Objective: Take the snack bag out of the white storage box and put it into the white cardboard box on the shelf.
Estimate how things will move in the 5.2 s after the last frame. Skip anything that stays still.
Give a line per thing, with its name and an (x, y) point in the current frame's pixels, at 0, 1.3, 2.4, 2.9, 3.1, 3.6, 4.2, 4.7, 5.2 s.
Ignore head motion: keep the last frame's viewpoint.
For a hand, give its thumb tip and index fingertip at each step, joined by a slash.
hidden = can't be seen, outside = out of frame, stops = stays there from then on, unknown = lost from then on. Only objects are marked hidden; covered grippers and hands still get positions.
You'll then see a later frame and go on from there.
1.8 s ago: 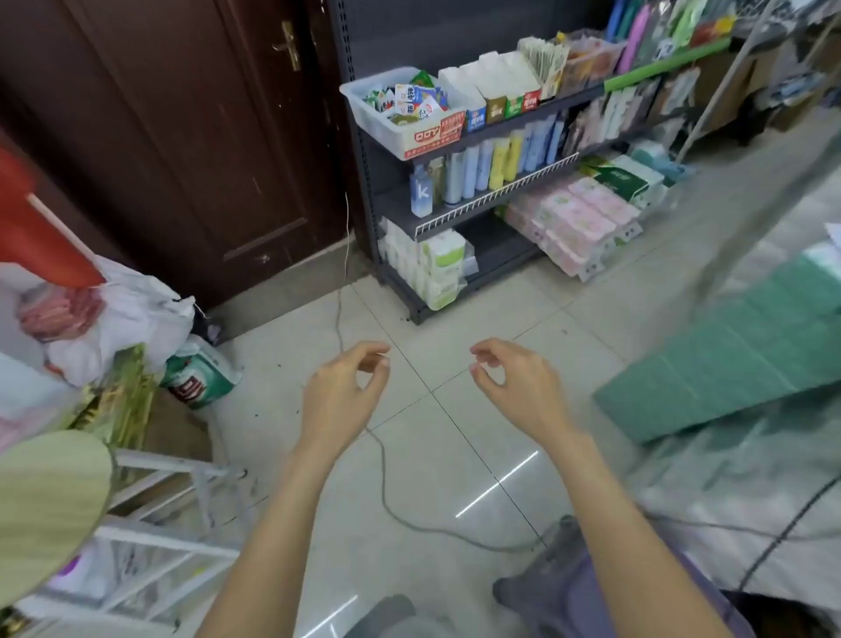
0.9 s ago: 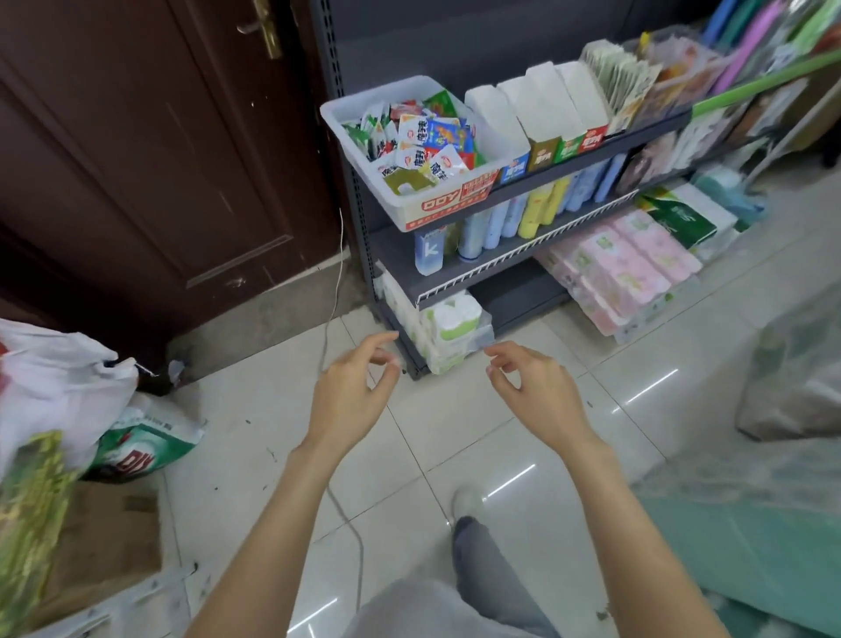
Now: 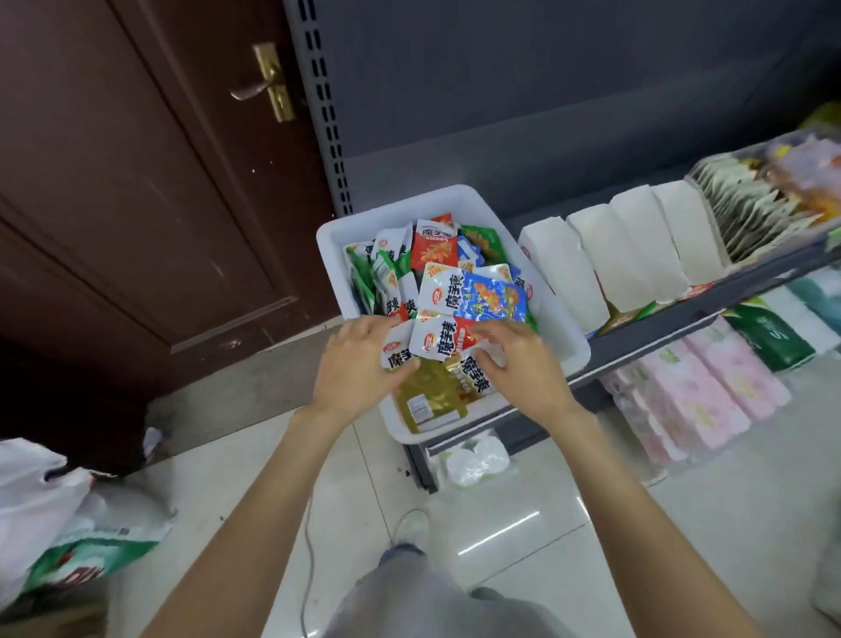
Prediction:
gold snack bag: (422, 384) (648, 273) (680, 223) (646, 304) (668, 300) hidden hidden (645, 307) (645, 307)
gold snack bag: (470, 374) (470, 374) (470, 374) (470, 374) (470, 374) (470, 374) (462, 274) (670, 190) (666, 245)
left hand: (418, 356)/(398, 315) (601, 290)/(594, 263) (617, 322)/(624, 316) (616, 330)/(613, 313) (617, 330)/(614, 310) (469, 336)/(447, 321) (448, 271)/(442, 271) (630, 216)/(630, 204) (608, 286)/(591, 255)
right hand: (476, 349)/(472, 329) (632, 284)/(658, 253) (688, 216)/(673, 213) (658, 315)/(655, 308) (694, 310)/(666, 296) (549, 295)/(527, 293) (507, 241)/(500, 244) (679, 174)/(684, 174) (677, 239)/(678, 239)

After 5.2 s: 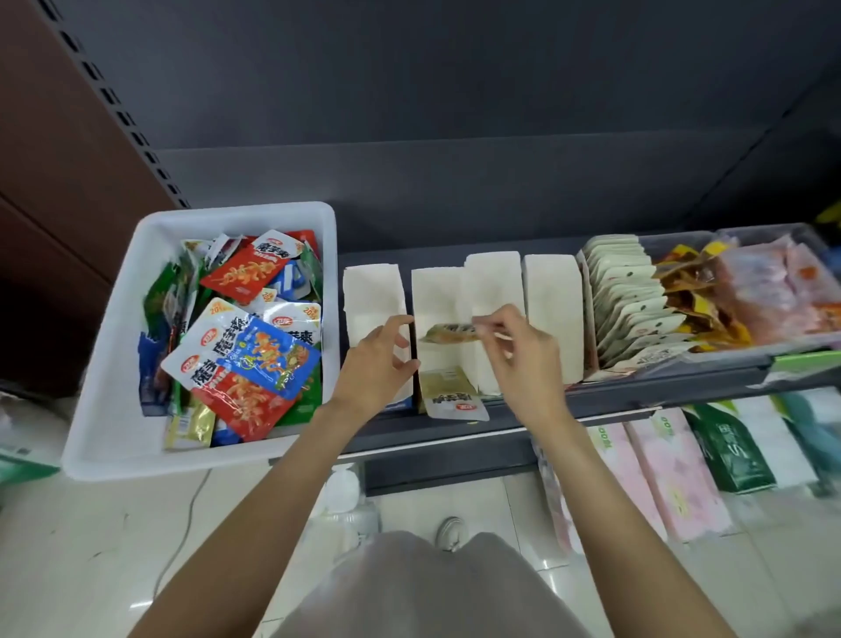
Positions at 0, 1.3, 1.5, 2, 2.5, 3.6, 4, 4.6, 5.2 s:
gold snack bag: (457, 333) (452, 389) stops
blue snack bag: (259, 347) (251, 328) (262, 316) (414, 306) (374, 395) (388, 401) stops
red snack bag: (230, 388) (230, 388) (230, 388) (230, 388) (230, 388) (228, 360) (380, 354) (621, 335) (570, 381)
left hand: (419, 358)/(414, 317) (222, 355)/(210, 343) (247, 345)/(253, 333) (325, 332)/(329, 314) (335, 344)/(343, 321) (241, 382)/(190, 340) (355, 379)/(363, 311) (533, 335)/(540, 307) (531, 340)/(535, 327)
right hand: (479, 328)/(483, 329) (258, 334)/(264, 292) (278, 323)/(282, 304) (451, 294)/(453, 286) (397, 393)/(393, 394) (233, 370)/(238, 319) (414, 315)/(421, 289) (663, 335)/(666, 320) (599, 399)/(568, 374)

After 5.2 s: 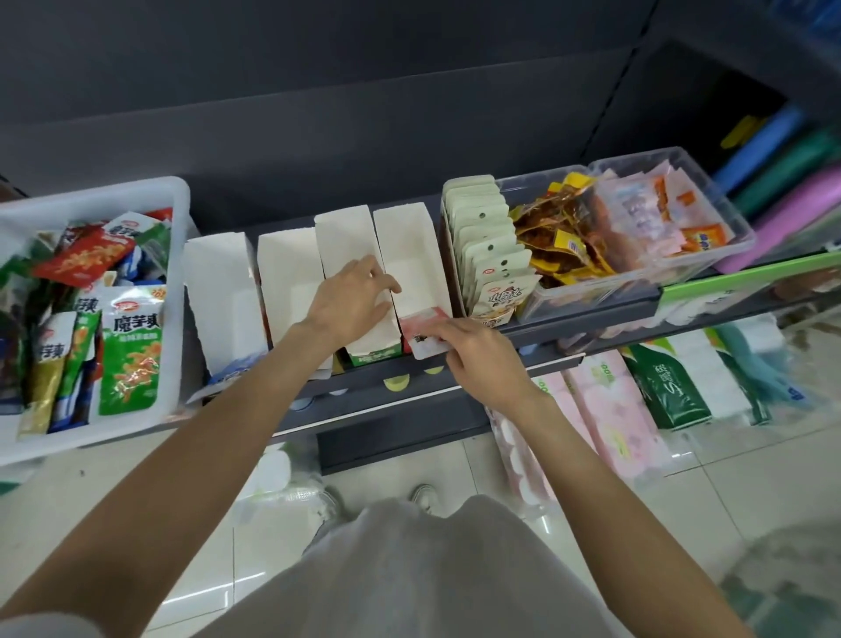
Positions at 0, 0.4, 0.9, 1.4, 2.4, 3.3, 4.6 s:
green snack bag: (131, 351) (131, 351) (131, 351) (147, 342) (340, 279) (371, 340) (370, 348)
left hand: (389, 295)/(397, 282) (330, 265)/(341, 245) (46, 395)/(24, 374) (120, 342)/(92, 308) (275, 290)/(264, 252) (333, 289)/(321, 255) (37, 362)/(14, 333)
right hand: (455, 346)/(422, 324) (452, 308)/(432, 285) (146, 329)/(124, 330) (104, 285)/(112, 277) (374, 259)/(366, 245) (391, 352)/(364, 330) (101, 240)/(103, 231)

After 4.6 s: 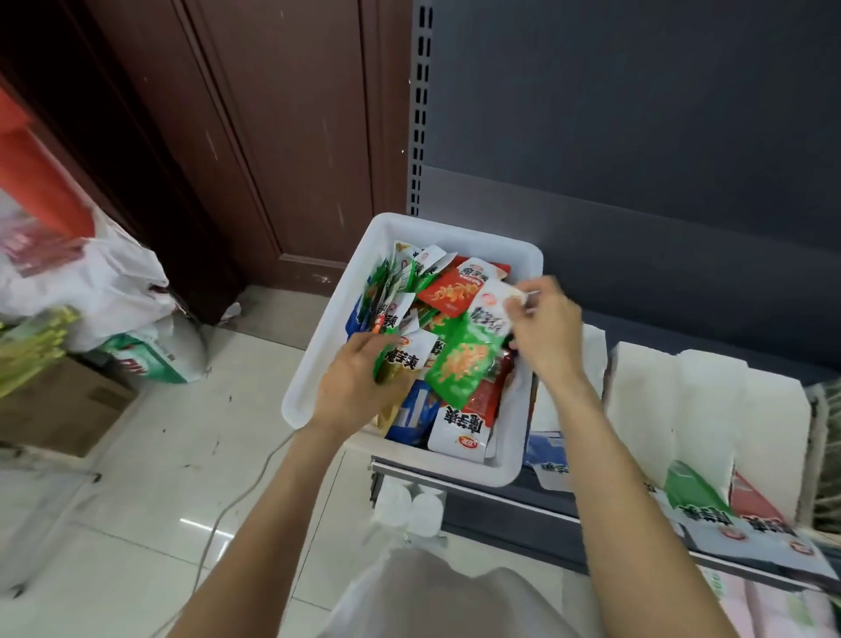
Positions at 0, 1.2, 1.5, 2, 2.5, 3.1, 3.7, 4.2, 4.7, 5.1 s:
green snack bag: (473, 342) (707, 471) (691, 492) (694, 492) stops
red snack bag: (460, 287) (460, 287) (460, 287) (460, 287) (466, 282) (478, 268) (712, 433) (793, 476) (765, 507) (772, 514)
left hand: (409, 370)/(397, 334) (699, 458)/(697, 457) (681, 466)/(688, 462) (533, 367)/(534, 357) (460, 286)/(438, 267) (475, 282)/(456, 263) (705, 435)/(715, 418) (786, 465)/(790, 458) (786, 500)/(801, 475) (493, 390)/(481, 360)
right hand: (513, 297)/(514, 289) (771, 508)/(747, 487) (741, 531)/(706, 509) (657, 393)/(637, 377) (494, 298)/(489, 285) (502, 291)/(510, 269) (787, 442)/(794, 423) outside (833, 544)/(800, 506) (617, 427)/(597, 406)

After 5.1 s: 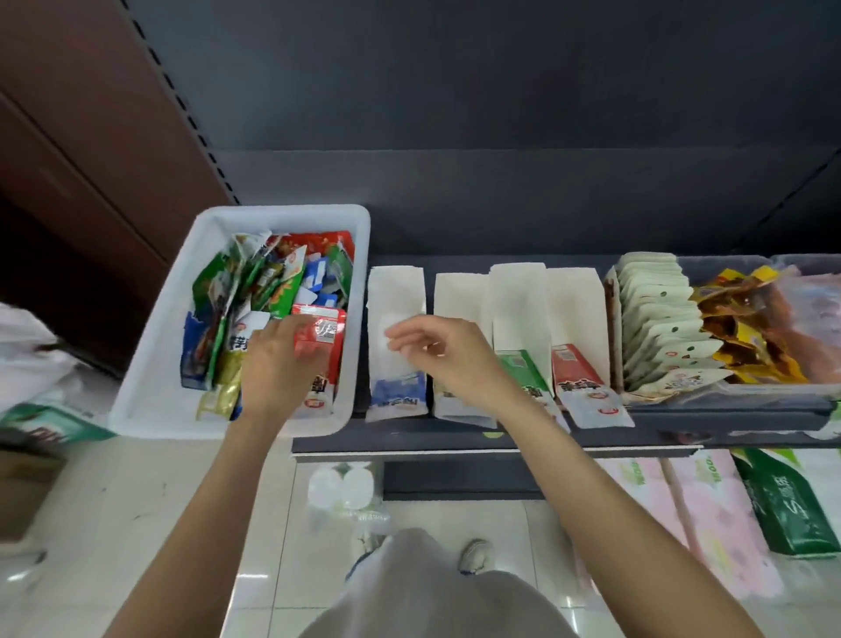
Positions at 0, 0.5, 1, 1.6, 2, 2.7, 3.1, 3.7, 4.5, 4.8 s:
red snack bag: (319, 353) (310, 351) (308, 321) (475, 321) (619, 363) (577, 377) stops
green snack bag: hidden hidden hidden hidden hidden hidden hidden (220, 274) (162, 277) (233, 312)
left hand: (323, 348)/(308, 325) (280, 333)/(271, 324) (290, 312)/(296, 294) (442, 318)/(452, 298) (593, 354)/(602, 347) (543, 350)/(544, 344) (222, 348)/(219, 330) (209, 286)/(194, 272) (115, 276)/(113, 262) (225, 324)/(235, 304)
right hand: (404, 348)/(385, 334) (309, 303)/(315, 291) (323, 361)/(317, 347) (497, 322)/(498, 318) (673, 384)/(663, 369) (595, 359)/(580, 341) (353, 338)/(335, 324) (213, 320)/(216, 306) (191, 249)/(206, 238) (237, 294)/(255, 298)

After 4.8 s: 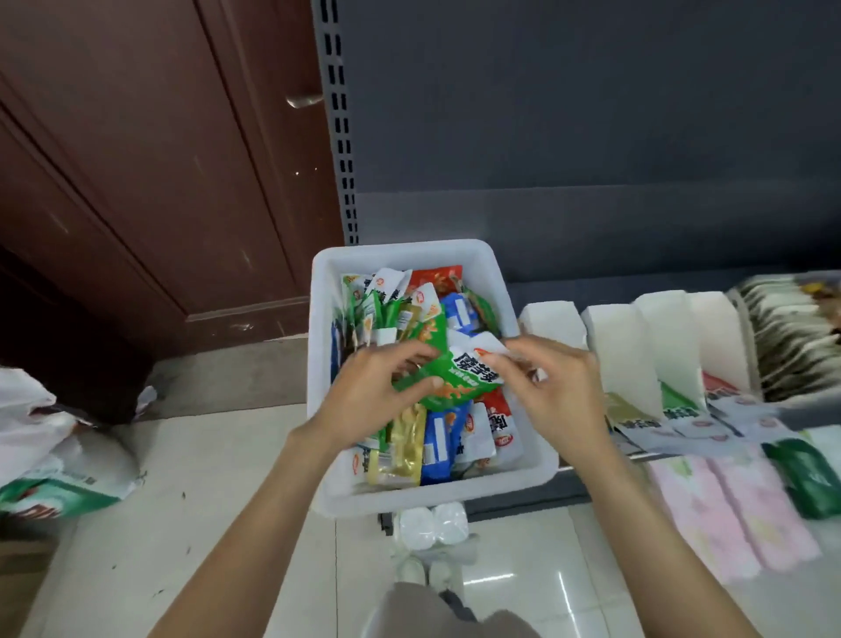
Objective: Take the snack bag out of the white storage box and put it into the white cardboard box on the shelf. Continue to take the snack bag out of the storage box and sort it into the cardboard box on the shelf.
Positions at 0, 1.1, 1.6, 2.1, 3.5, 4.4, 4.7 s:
green snack bag: (453, 370) (676, 386) (681, 397) stops
green snack bag: hidden hidden hidden hidden (432, 325) (810, 355) (717, 348)
left hand: (440, 382)/(441, 359) (651, 371)/(666, 347) (648, 362)/(632, 358) (337, 347)/(320, 329) (413, 340)/(415, 308) (712, 416)/(696, 394) (699, 429)/(689, 408)
right hand: (484, 353)/(489, 353) (710, 406)/(689, 396) (712, 361)/(693, 352) (420, 317)/(401, 310) (465, 298)/(465, 286) (829, 347)/(815, 339) (718, 341)/(709, 340)

